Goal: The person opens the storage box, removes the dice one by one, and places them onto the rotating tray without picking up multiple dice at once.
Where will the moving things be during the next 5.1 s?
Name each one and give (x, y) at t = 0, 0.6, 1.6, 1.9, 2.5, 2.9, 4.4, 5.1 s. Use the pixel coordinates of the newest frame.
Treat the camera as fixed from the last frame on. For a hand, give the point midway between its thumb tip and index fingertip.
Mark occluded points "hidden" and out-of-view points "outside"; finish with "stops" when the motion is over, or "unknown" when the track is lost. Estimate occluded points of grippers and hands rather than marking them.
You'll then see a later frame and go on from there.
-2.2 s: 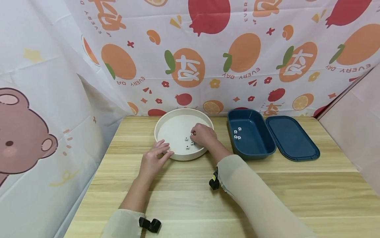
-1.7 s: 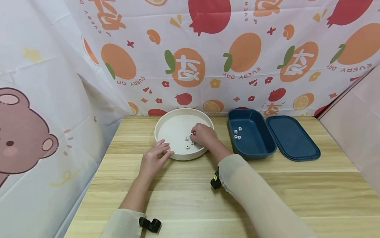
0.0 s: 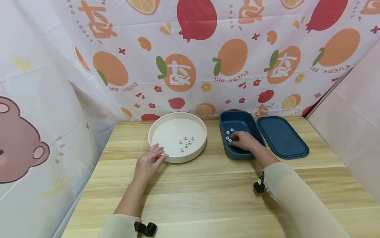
small white die: (230, 140) (233, 139) (201, 125) (194, 127) (188, 133) stops
right hand: (220, 142) (222, 140) (190, 127) (183, 128) (177, 136) (177, 137) (219, 137) (218, 140)

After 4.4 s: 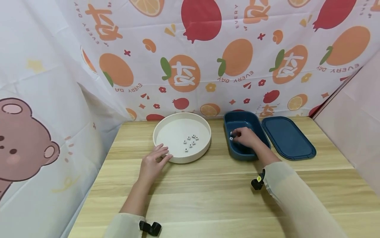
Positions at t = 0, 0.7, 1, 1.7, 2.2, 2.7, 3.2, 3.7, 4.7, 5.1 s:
small white die: (231, 138) (232, 139) (236, 130) (201, 128) (182, 134) (180, 140) (180, 141) stops
right hand: (223, 137) (222, 141) (224, 132) (189, 130) (170, 136) (168, 143) (169, 145) (169, 140) (227, 130) (226, 133)

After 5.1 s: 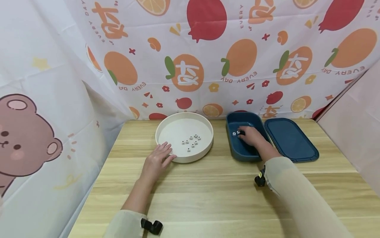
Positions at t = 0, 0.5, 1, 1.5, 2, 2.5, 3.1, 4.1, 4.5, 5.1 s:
small white die: (238, 132) (239, 134) (239, 131) (212, 118) (179, 136) (178, 138) stops
right hand: (228, 133) (229, 135) (230, 132) (202, 120) (169, 136) (168, 140) (174, 126) (225, 135) (225, 134) unknown

